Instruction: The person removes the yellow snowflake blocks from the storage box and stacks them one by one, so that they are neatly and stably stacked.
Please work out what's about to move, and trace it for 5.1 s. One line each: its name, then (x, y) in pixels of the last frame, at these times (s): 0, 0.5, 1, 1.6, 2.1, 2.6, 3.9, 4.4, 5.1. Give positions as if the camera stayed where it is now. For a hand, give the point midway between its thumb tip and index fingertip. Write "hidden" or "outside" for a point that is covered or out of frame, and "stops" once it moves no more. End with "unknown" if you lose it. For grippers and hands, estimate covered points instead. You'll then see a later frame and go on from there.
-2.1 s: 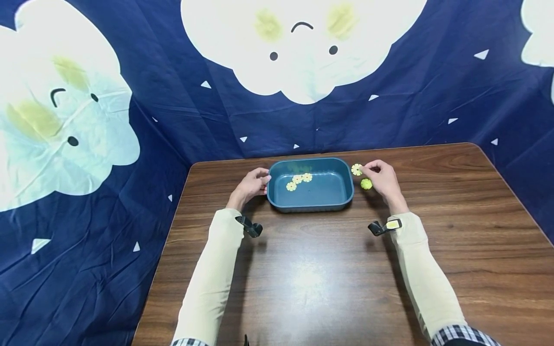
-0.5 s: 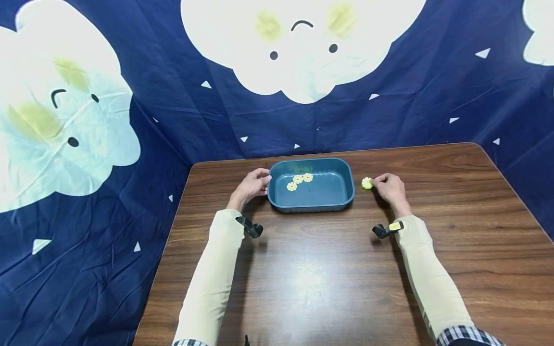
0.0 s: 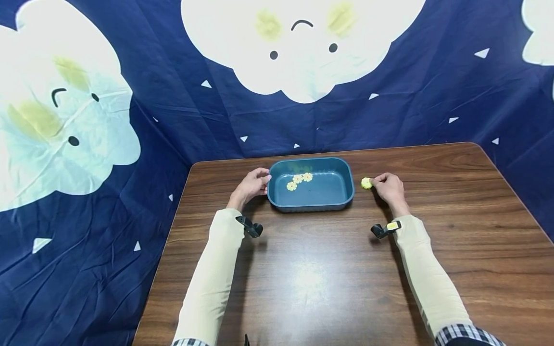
yellow snowflake block: (307, 177) (307, 177) (307, 177) (307, 177) (307, 177) (307, 177) (313, 185) (311, 190) (314, 180)
right hand: (368, 181) (370, 179) (373, 170) (347, 162) (320, 166) (304, 174) (307, 186) (306, 187) (309, 178)

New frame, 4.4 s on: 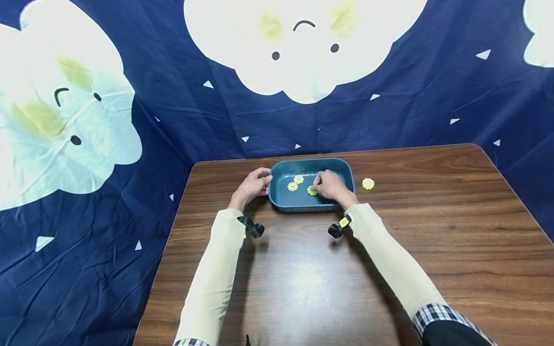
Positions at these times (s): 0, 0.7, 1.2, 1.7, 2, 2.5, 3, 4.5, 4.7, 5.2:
yellow snowflake block: (313, 190) (315, 180) (324, 175) (341, 170) (350, 169) (365, 174) (368, 182) stops
right hand: (307, 188) (310, 178) (320, 172) (339, 167) (349, 167) (364, 172) (368, 180) (370, 170) (362, 167) (338, 165)

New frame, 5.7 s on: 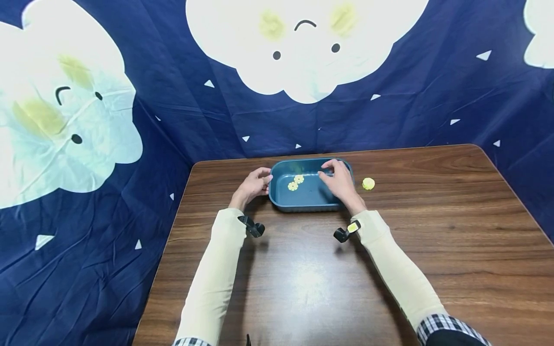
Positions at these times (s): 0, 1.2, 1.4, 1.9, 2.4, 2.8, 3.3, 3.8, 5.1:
yellow snowflake block: (293, 186) (293, 186) (293, 186) (294, 188) (294, 191) (295, 189) (301, 183) (314, 175) (366, 176)
right hand: (314, 170) (287, 185) (285, 185) (289, 189) (289, 190) (289, 187) (297, 181) (311, 173) (366, 174)

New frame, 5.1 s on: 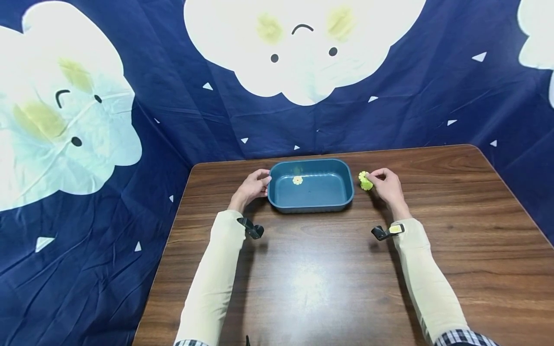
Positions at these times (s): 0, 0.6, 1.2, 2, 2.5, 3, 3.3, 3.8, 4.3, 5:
right hand: (364, 175) (367, 180) (368, 181) (371, 171) (349, 168) (324, 168) (313, 172) (298, 177) (292, 180) (294, 189)

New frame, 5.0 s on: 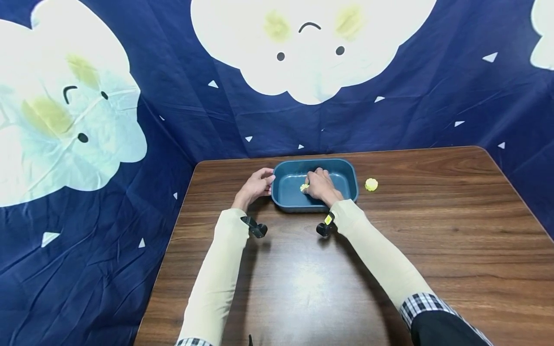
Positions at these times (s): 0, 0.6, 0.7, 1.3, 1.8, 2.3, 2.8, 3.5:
yellow snowflake block: (305, 187) (305, 190) (306, 189) (316, 182) (340, 172) (366, 172) (372, 180) (372, 181)
right hand: (298, 188) (299, 188) (300, 186) (312, 179) (338, 169) (364, 170) (372, 177) (373, 180)

